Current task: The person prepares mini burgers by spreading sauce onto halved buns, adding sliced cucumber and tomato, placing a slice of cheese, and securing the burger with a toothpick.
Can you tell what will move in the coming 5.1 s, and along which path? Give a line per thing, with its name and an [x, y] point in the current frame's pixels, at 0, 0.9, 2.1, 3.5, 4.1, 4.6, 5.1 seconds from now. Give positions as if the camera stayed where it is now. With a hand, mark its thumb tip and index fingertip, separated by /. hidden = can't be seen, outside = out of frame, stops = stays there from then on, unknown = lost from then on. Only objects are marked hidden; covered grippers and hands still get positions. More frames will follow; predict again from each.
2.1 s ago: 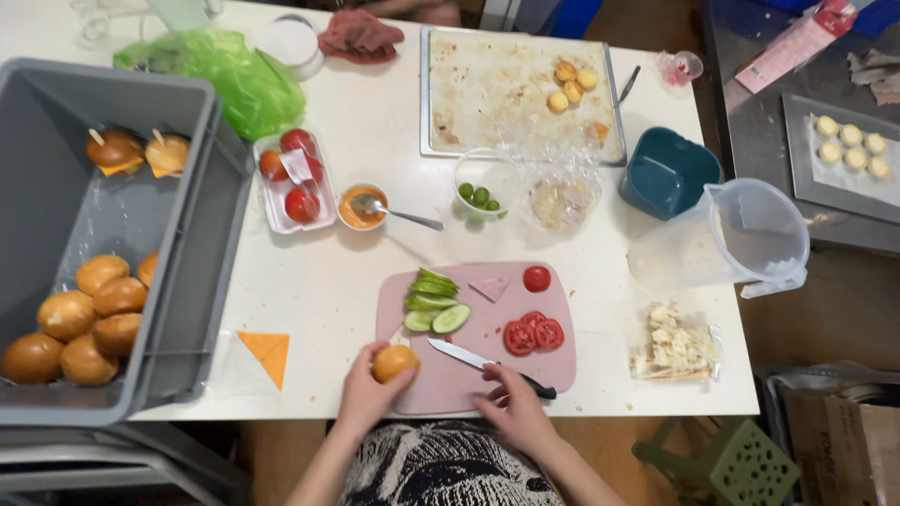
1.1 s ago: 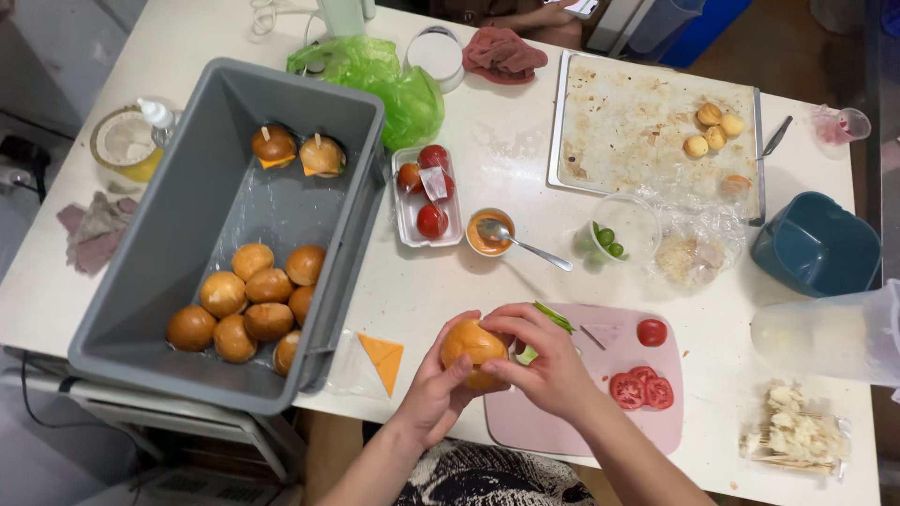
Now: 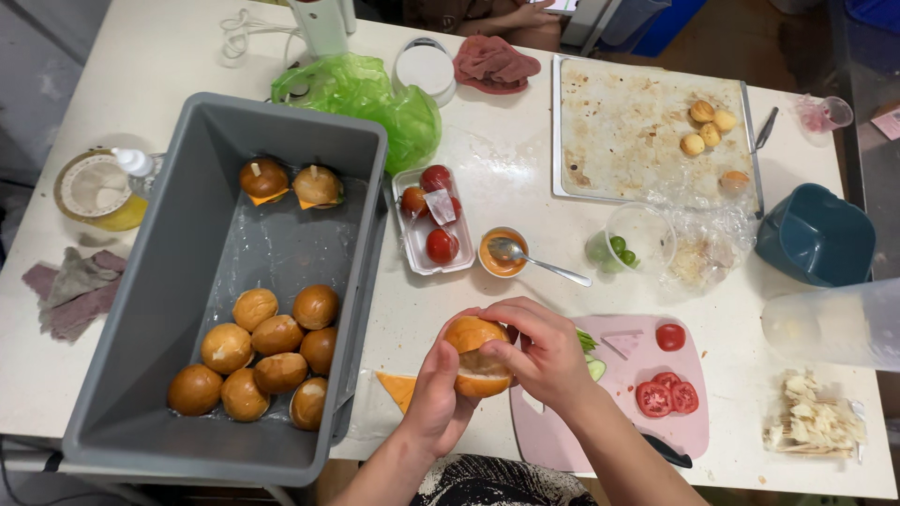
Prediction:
small split burger bun: [477, 356] [440, 313] [440, 315] [640, 416] [702, 465] [737, 490] [743, 499]
metal spoon: [534, 261] [526, 260] [528, 275] [692, 439] [755, 489] [786, 494] [760, 496]
left hand: [437, 343]/[476, 315] [400, 294]/[449, 297] [406, 301]/[438, 291] [618, 390]/[635, 368] [697, 473]/[680, 397] outside/[709, 413] outside/[716, 421]
right hand: [484, 345]/[485, 314] [553, 277]/[542, 263] [549, 286]/[537, 287] [770, 489]/[728, 447] outside/[808, 491] outside/[834, 500] outside/[811, 486]

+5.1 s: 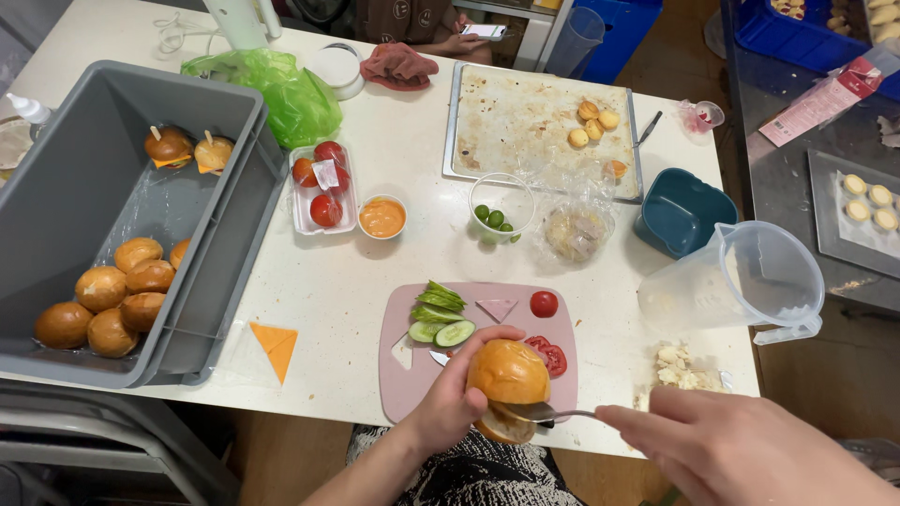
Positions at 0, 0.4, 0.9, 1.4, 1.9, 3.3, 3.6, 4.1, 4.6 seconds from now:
small split burger bun: [508, 387] [503, 382] [483, 361] [487, 361] [448, 346] [312, 255] [336, 269] [347, 289] [342, 292]
metal spoon: [562, 413] [564, 413] [567, 411] [553, 402] [622, 385] [455, 269] [446, 319] [413, 330] [417, 321]
left hand: [473, 398]/[518, 336] [467, 397]/[509, 333] [434, 362]/[490, 313] [444, 365]/[498, 316] [405, 354]/[453, 302] [262, 248]/[318, 227] [288, 267]/[353, 237] [297, 291]/[373, 255] [292, 296]/[368, 254]
right hand: [674, 466]/[613, 405] [680, 463]/[611, 398] [675, 436]/[634, 407] [611, 415]/[594, 417] [706, 408]/[686, 399] [484, 292]/[472, 292] [492, 337]/[485, 324] [481, 353]/[459, 326] [492, 371]/[460, 315]

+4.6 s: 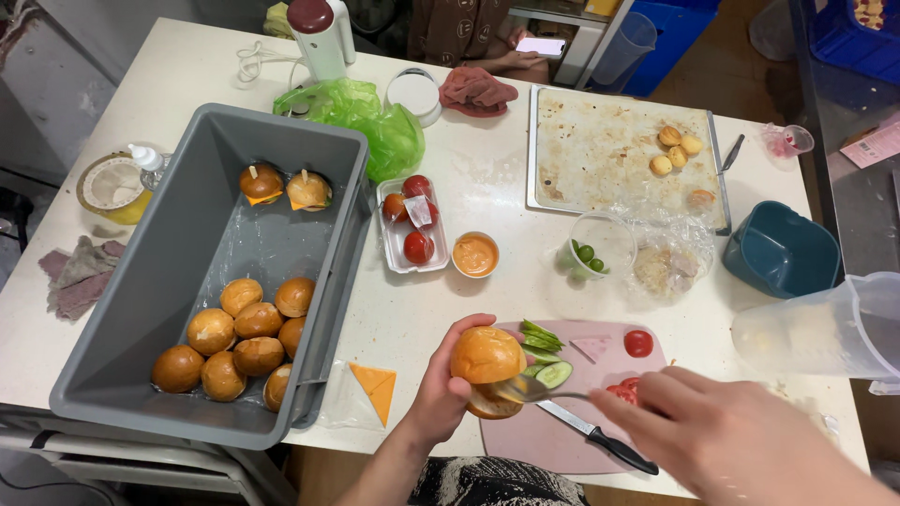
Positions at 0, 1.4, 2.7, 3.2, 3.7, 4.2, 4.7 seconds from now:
small split burger bun: [488, 370] [482, 366] [483, 369] [495, 384] [509, 396] [505, 377] [419, 341]
metal spoon: [555, 394] [564, 412] [559, 400] [569, 416] [611, 414] [562, 412] [540, 305]
left hand: [455, 386]/[494, 318] [453, 388]/[483, 318] [446, 390]/[486, 321] [461, 406]/[503, 335] [468, 412]/[518, 342] [473, 389]/[514, 331] [386, 347]/[415, 301]
right hand: [654, 457]/[605, 390] [684, 471]/[616, 409] [637, 426]/[606, 397] [623, 419]/[610, 420] [686, 421]/[672, 416] [669, 473]/[621, 419] [588, 315]/[578, 307]

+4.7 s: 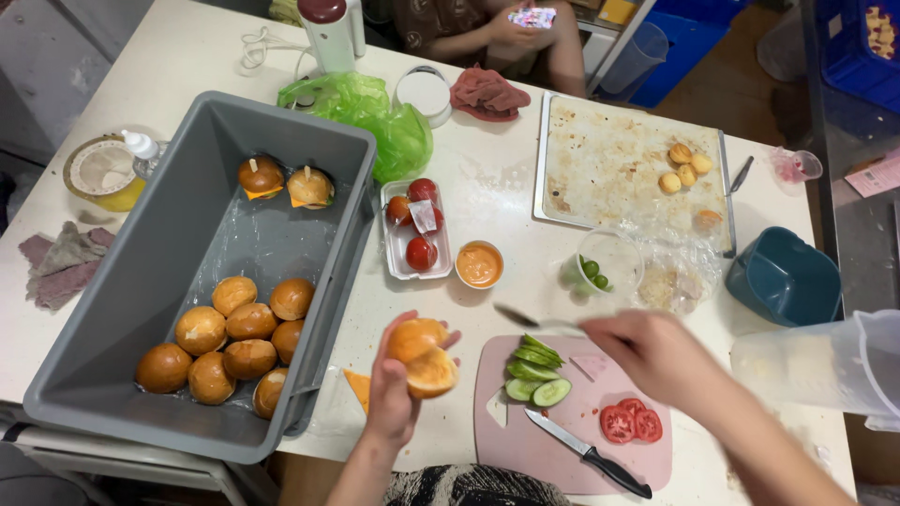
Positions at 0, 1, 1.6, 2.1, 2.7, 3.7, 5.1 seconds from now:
small split burger bun: [420, 357] [420, 334] [491, 379] [487, 400] [485, 411] [487, 408] [484, 384]
metal spoon: [546, 325] [539, 301] [541, 408] [549, 438] [574, 449] [610, 464] hidden
left hand: [387, 365]/[416, 313] [381, 338]/[413, 295] [460, 374]/[497, 335] [457, 419]/[489, 346] [451, 440]/[489, 352] [448, 431]/[491, 348] [456, 404]/[484, 339]
right hand: [595, 340]/[584, 330] [584, 328]/[566, 328] [634, 473]/[588, 412] outside/[596, 437] [665, 475]/[637, 448] [723, 504]/[691, 466] [613, 421]/[573, 397]

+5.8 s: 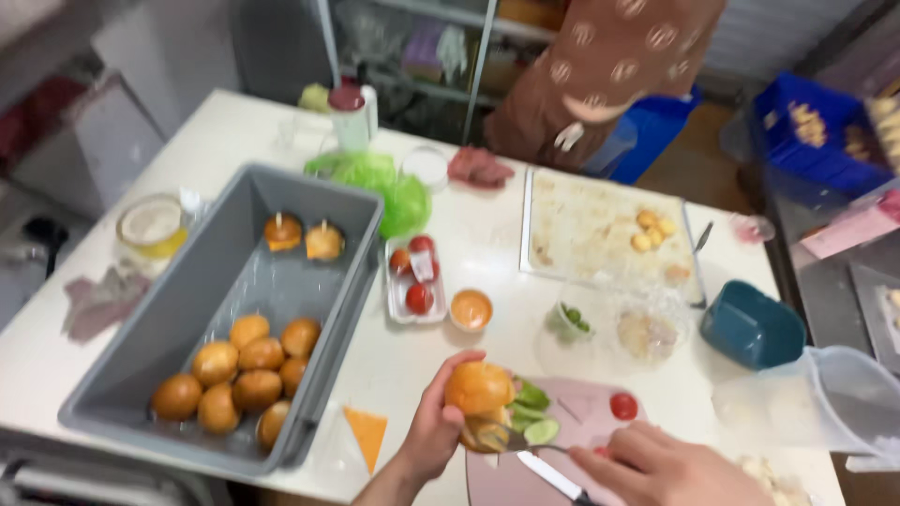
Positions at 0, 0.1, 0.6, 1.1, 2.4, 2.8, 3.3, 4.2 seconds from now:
small split burger bun: [480, 402] [480, 419] [470, 400] [391, 372] [529, 425] [546, 461] [527, 480] [486, 479]
metal spoon: [534, 447] [539, 469] [558, 431] [506, 318] [490, 323] stops
tomato slice: [636, 467] [636, 467] [636, 467] [636, 467] [636, 467] [636, 467] [641, 469] [646, 485]
left hand: [451, 419]/[479, 363] [447, 432]/[482, 371] [443, 408]/[469, 357] [365, 372]/[380, 341] [501, 417]/[534, 376] [538, 463]/[542, 414] [513, 487]/[514, 437] [498, 477]/[478, 451]
right hand: [628, 489]/[585, 454] [645, 505]/[600, 465] [676, 467]/[613, 426] [539, 323]/[533, 316] outside/[636, 488] outside/[669, 484] [635, 493]/[640, 451] [648, 485]/[644, 483]

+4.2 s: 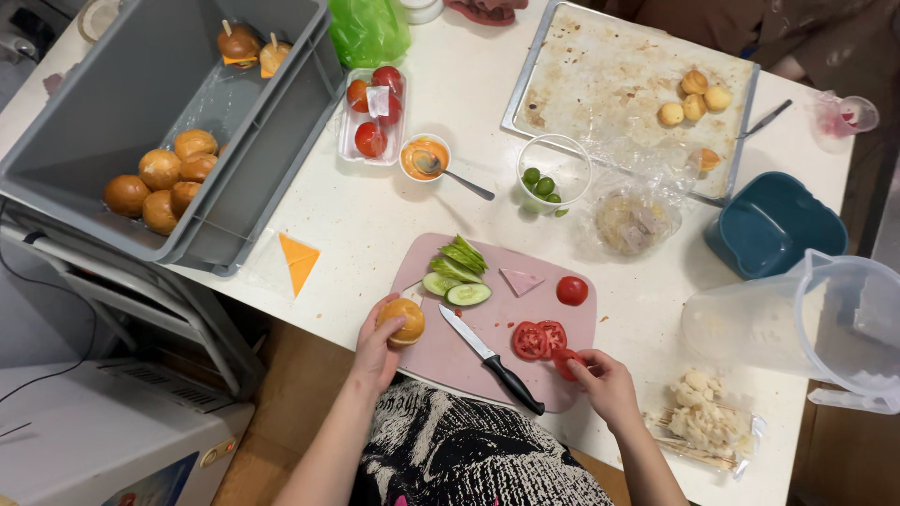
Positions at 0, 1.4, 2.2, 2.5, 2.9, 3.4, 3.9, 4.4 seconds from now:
tomato slice: [568, 364] [553, 350] [553, 363] [548, 368] [550, 373] [546, 365] [541, 359] [547, 353]
left hand: [402, 317]/[398, 294] [522, 349]/[528, 320] [537, 350]/[546, 355] [542, 366]/[549, 359] [544, 368]/[547, 369] [539, 364]/[537, 364] [480, 273]/[480, 252] [462, 259]/[461, 252]
right hand: [571, 364]/[570, 363] [575, 356]/[560, 340] [570, 370]/[555, 358] [571, 369]/[553, 355] [563, 370]/[553, 360] [548, 371]/[540, 364] [554, 359]/[546, 352] [560, 352]/[551, 346]

